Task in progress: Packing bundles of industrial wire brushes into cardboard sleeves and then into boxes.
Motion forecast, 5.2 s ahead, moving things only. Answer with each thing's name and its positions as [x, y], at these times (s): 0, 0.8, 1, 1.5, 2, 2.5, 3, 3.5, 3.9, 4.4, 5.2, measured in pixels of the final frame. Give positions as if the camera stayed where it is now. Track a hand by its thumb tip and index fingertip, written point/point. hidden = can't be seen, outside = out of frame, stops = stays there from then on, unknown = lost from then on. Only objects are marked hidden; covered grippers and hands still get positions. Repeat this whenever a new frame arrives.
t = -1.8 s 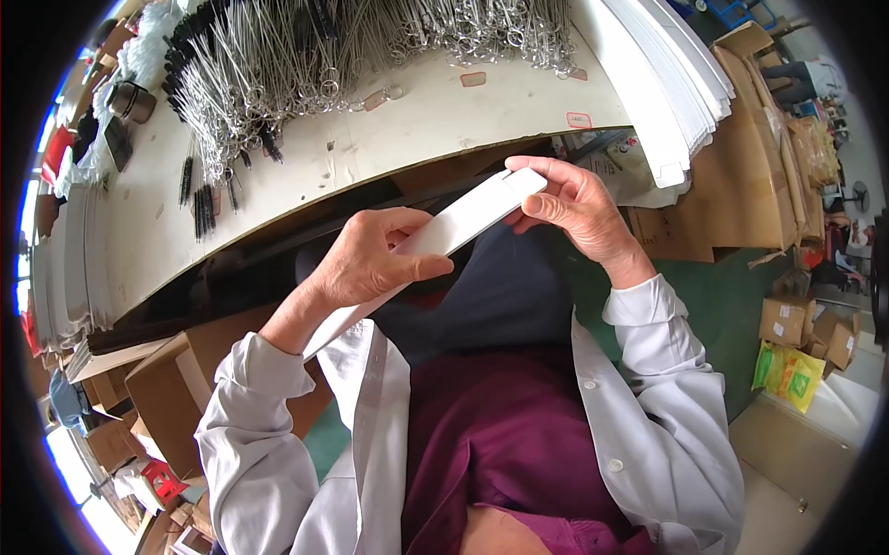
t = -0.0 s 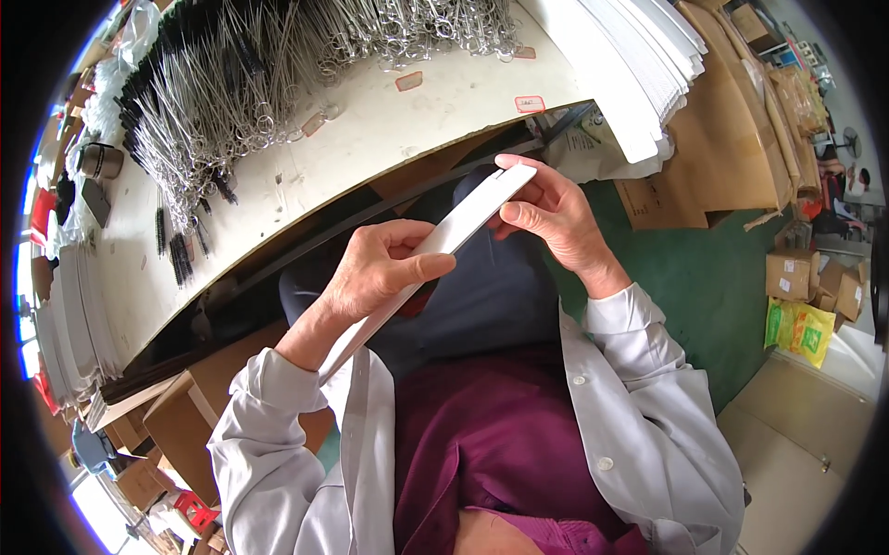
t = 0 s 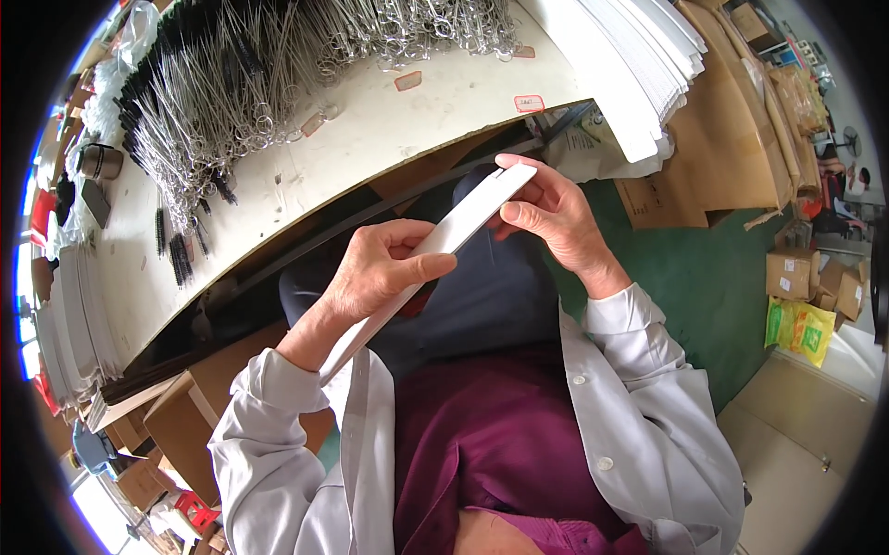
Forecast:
white cardboard sleeve: [428, 258] [398, 229] [339, 211] [352, 224] [360, 235] [364, 238] [379, 237] [362, 260] [342, 283] [328, 299] [339, 291]
white cardboard sleeve: [431, 261] [492, 246] [597, 159] [641, 86] [593, 51] [592, 60] stops
left hand: [452, 262]/[440, 244] [420, 244]/[403, 213] [362, 223]/[346, 196] [372, 232]/[359, 209] [385, 245]/[371, 218] [388, 247]/[372, 221] [401, 254]/[382, 221] [393, 270]/[373, 210] [389, 268]/[376, 212] [388, 268]/[378, 217] [397, 284]/[390, 237]
right hand: [507, 205]/[498, 162] [596, 192]/[578, 184] [726, 186]/[715, 168] [698, 190]/[698, 184] [620, 152]/[614, 154] [623, 155]/[619, 156] [595, 161]/[586, 174] [469, 211]/[475, 181] [422, 248]/[422, 215] [416, 259]/[422, 219] [417, 249]/[409, 261]

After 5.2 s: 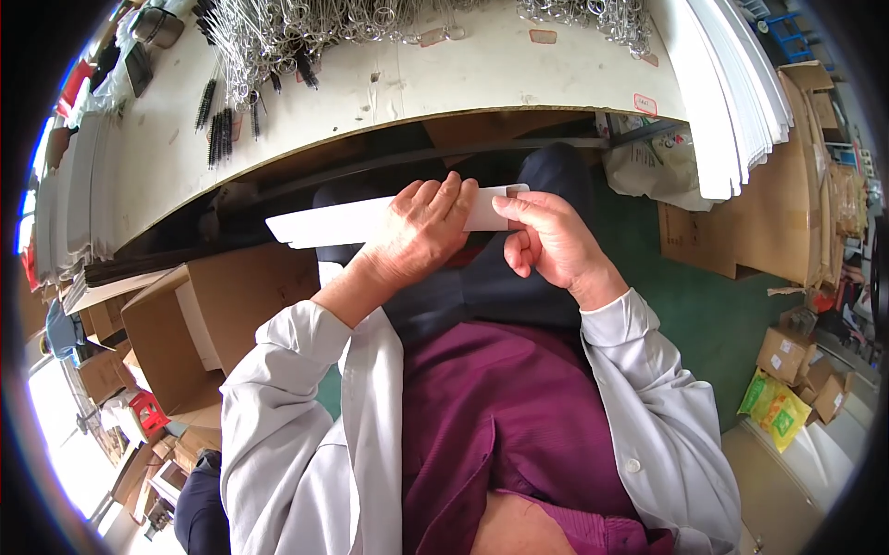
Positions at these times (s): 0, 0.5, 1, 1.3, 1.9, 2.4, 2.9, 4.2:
white cardboard sleeve: [396, 218] [398, 219] [415, 186] [407, 188] [418, 134] [410, 82] [418, 84] [436, 110]
left hand: [455, 230]/[471, 178] [463, 228]/[474, 179] [432, 213]/[434, 154] [441, 203]/[437, 152] [410, 169]/[399, 104] [388, 117]/[373, 56] [405, 109]/[386, 70] [317, 168]/[319, 119]
right hand: [501, 199]/[480, 209] [485, 227]/[485, 165] [516, 201]/[513, 140] [489, 197]/[464, 138] [493, 145]/[471, 86] [495, 94]/[473, 40] [503, 94]/[478, 51] [546, 116]/[548, 57]

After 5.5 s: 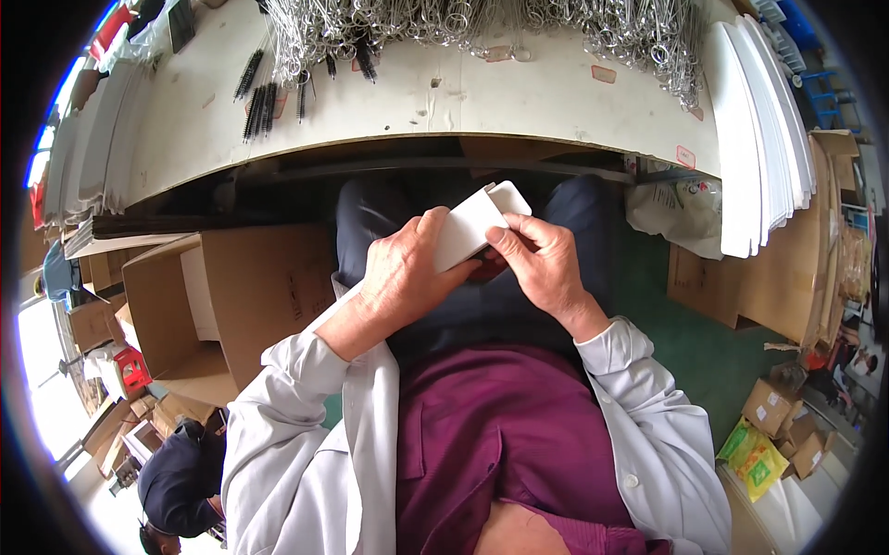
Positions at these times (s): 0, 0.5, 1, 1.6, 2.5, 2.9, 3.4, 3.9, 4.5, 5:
white cardboard sleeve: [442, 247] [447, 252] [449, 254] [453, 262] [450, 263] [442, 254] [437, 251] [348, 240] [182, 146] [166, 138]
left hand: [466, 265]/[443, 215] [475, 266]/[470, 215] [479, 265]/[464, 226] [479, 268]/[456, 211] [479, 270]/[459, 230] [476, 263]/[452, 221] [470, 260]/[450, 221] [398, 251]/[372, 213] [231, 108]/[207, 129] [282, 64]/[260, 72]
right hand: [487, 235]/[487, 227] [470, 249]/[472, 257] [472, 247]/[475, 222] [470, 242]/[468, 238] [479, 230]/[485, 246] [461, 250]/[466, 214] [458, 251]/[457, 217] [511, 181]/[502, 162] [536, 112]/[536, 107] [532, 117]/[535, 110]

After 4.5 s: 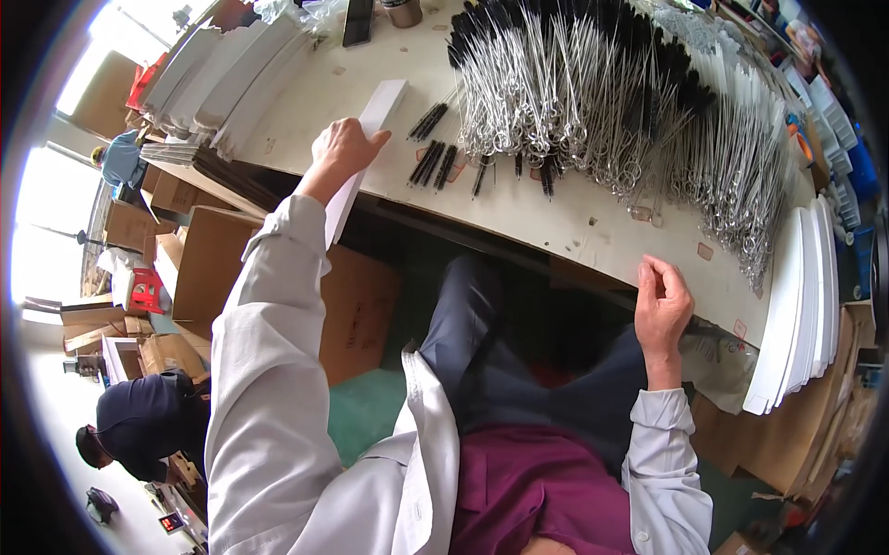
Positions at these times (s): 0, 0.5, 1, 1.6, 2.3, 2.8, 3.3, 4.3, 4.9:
bunch of black-bristled wire brushes: hidden hidden hidden hidden hidden hidden hidden [446, 112] [411, 122]
left hand: [386, 137]/[352, 142] [449, 123]/[423, 118] [446, 119]/[431, 124] [444, 121]/[430, 137] [438, 120]/[427, 131] [465, 147]/[472, 138] [467, 154]/[463, 153] [457, 152]/[442, 150] [402, 164]/[386, 167]
right hand: [646, 265]/[647, 260] [641, 268]/[645, 264] [602, 227]/[606, 215] [480, 151]/[473, 131] [476, 149]/[474, 126] [494, 150]/[488, 131] [496, 149]/[488, 131] [493, 154]/[477, 123] [491, 150]/[474, 126]

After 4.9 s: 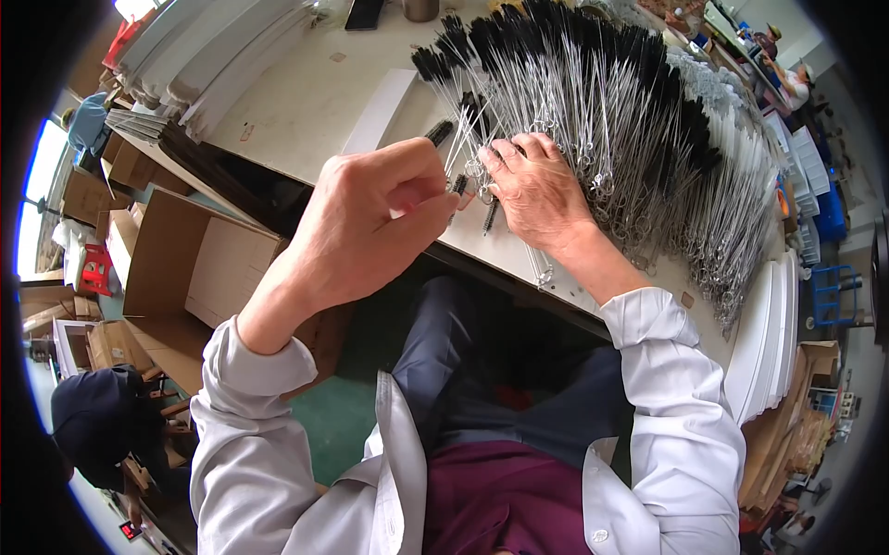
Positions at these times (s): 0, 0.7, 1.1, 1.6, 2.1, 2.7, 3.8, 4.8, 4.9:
bunch of black-bristled wire brushes: [460, 150] [348, 123] [348, 56] [631, 289] [718, 302] [712, 317] stops
left hand: [440, 198]/[422, 198] [211, 45]/[243, 53] [127, 115]/[170, 114] [579, 432]/[576, 447] [609, 394]/[613, 389] [695, 241]/[690, 237] [723, 274]/[722, 258] [730, 265]/[717, 249] [731, 262]/[717, 248]
right hand: [504, 178]/[490, 148] [500, 176]/[487, 147] [473, 219]/[473, 201] [655, 251]/[565, 240] [731, 306]/[692, 285] [710, 319]/[696, 307] stops

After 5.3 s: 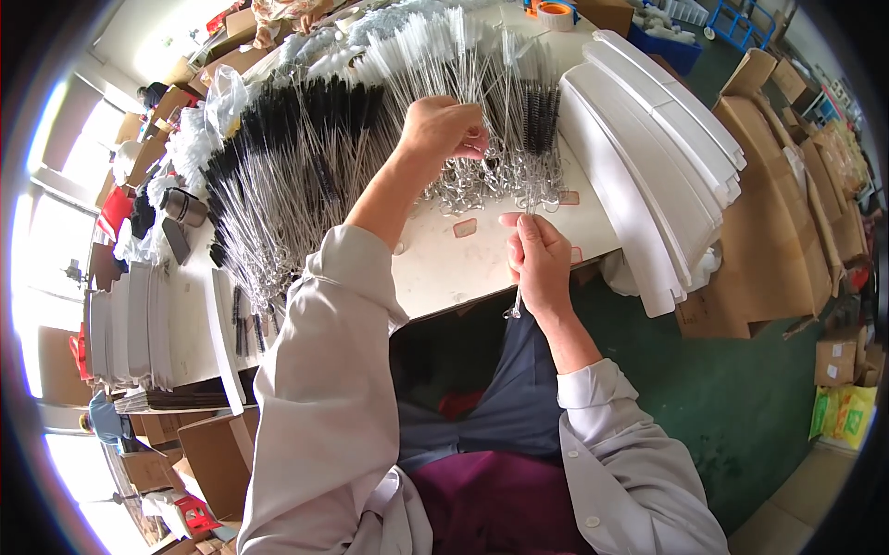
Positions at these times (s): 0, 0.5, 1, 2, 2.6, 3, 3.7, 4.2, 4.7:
bunch of black-bristled wire brushes: [531, 201] [538, 196] [511, 105] [514, 103] [367, 309] [410, 335] stops
bunch of white-bristled wire brushes: [483, 118] [478, 114] [456, 94] [302, 204] [343, 365] [390, 357] [393, 363] [393, 369] [396, 372]
left hand: [474, 111]/[474, 121] [471, 102]/[478, 108] [445, 89]/[450, 115] [226, 274]/[245, 311] [292, 362]/[294, 384] [329, 349]/[339, 343] [326, 353]/[337, 343] [326, 355]/[335, 351] [329, 358]/[332, 359]
right hand: [521, 216]/[498, 222] [534, 195]/[511, 202] [505, 87]/[490, 93] [509, 76]/[490, 85] [385, 328]/[408, 351] [424, 355]/[437, 376] [424, 359]/[438, 372] [424, 365]/[436, 383] [427, 363]/[439, 382]

